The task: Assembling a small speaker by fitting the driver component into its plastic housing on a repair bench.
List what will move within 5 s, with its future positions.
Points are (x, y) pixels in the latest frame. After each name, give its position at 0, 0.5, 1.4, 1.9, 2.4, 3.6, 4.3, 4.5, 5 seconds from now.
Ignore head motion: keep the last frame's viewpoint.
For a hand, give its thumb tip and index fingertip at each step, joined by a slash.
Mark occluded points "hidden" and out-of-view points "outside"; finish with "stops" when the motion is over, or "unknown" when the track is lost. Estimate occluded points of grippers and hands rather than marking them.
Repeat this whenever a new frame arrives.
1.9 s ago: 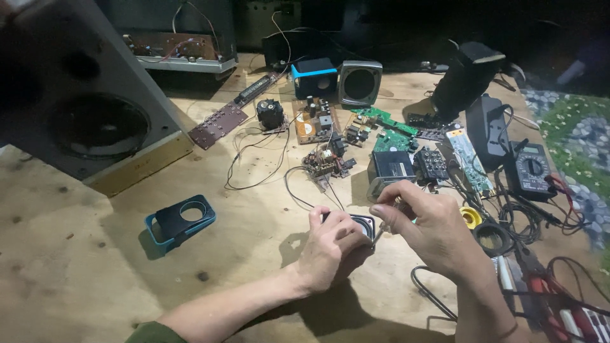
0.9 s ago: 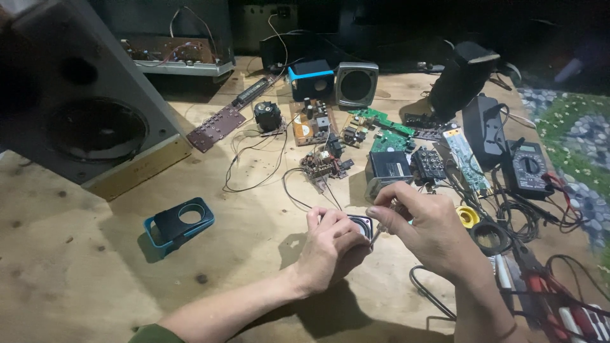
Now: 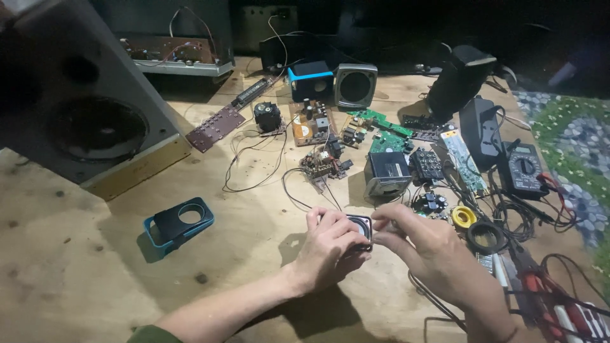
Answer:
left hand: (371, 251)/(365, 242) (369, 255)/(360, 226) (348, 256)/(335, 204) (346, 257)/(336, 205) (346, 257)/(337, 204) (345, 258)/(338, 205) (345, 258)/(339, 205) (345, 257)/(338, 206) (347, 254)/(339, 207)
right hand: (378, 240)/(374, 222) (381, 237)/(369, 210) (365, 229)/(384, 223) (381, 235)/(372, 210) (383, 232)/(371, 207) (377, 232)/(362, 212) (377, 235)/(356, 207) (375, 237)/(366, 219) (376, 229)/(360, 213)

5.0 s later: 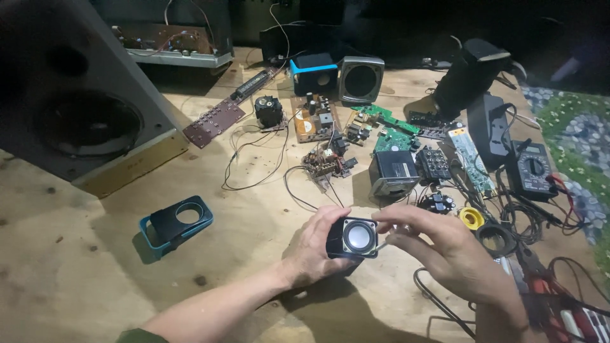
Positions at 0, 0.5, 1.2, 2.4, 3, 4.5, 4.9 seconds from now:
right hand: (390, 238)/(373, 220) (395, 221)/(396, 200) (376, 235)/(382, 221) (377, 234)/(389, 225) (402, 240)/(388, 216) (393, 232)/(394, 212) (401, 252)/(379, 236)

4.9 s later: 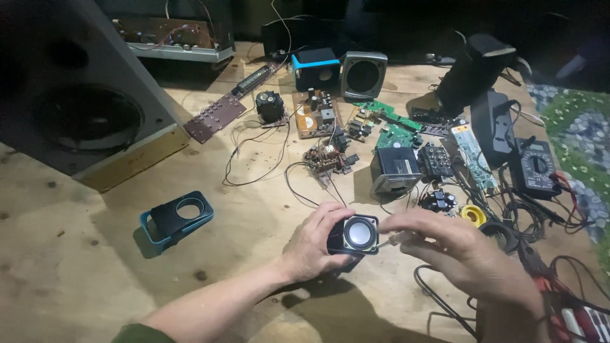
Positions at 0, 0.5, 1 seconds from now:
right hand: (402, 249)/(380, 233) (386, 228)/(380, 205) (394, 216)/(401, 200)

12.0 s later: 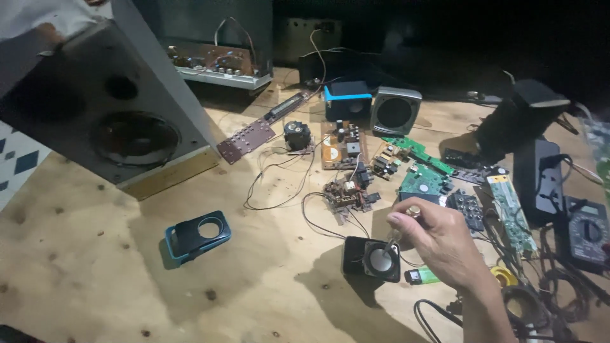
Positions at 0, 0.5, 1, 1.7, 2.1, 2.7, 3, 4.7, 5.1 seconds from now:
small clear-handled screwdriver: (398, 232) (389, 234) (396, 235) (399, 235) (391, 237) (400, 233) (401, 234) (406, 226) (411, 234)
right hand: (391, 216)/(388, 222) (382, 213)/(378, 221) (392, 213)/(388, 219) (396, 213)/(390, 217) (387, 215)/(384, 222) (391, 211)/(388, 216) (395, 213)/(391, 217) (399, 212)/(392, 212) (407, 220)/(401, 219)

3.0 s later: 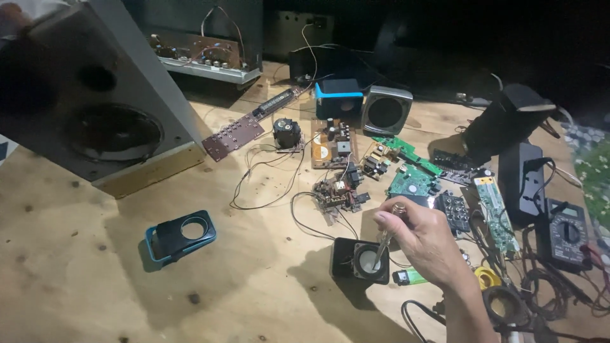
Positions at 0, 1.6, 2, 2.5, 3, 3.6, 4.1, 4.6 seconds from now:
small black speaker housing with silver driver: (360, 261) (360, 261) (360, 261) (353, 248) (349, 225) stops
small clear-handled screwdriver: (386, 236) (391, 229) (396, 238) (390, 230) (385, 208) (386, 205) (385, 205) (381, 205)
left hand: (3, 192)/(40, 193) (162, 330)/outside (315, 296)/(325, 229) (341, 273)/(341, 225) (339, 247)/(340, 201) (332, 249)/(341, 200) (334, 250)/(342, 198) (326, 246)/(340, 198)
right hand: (380, 215)/(376, 218) (384, 215)/(376, 215) (392, 224)/(385, 222) (391, 219)/(384, 219) (402, 197)/(397, 190) (403, 190)/(399, 184) (397, 193)/(395, 185) (392, 203)/(377, 194)

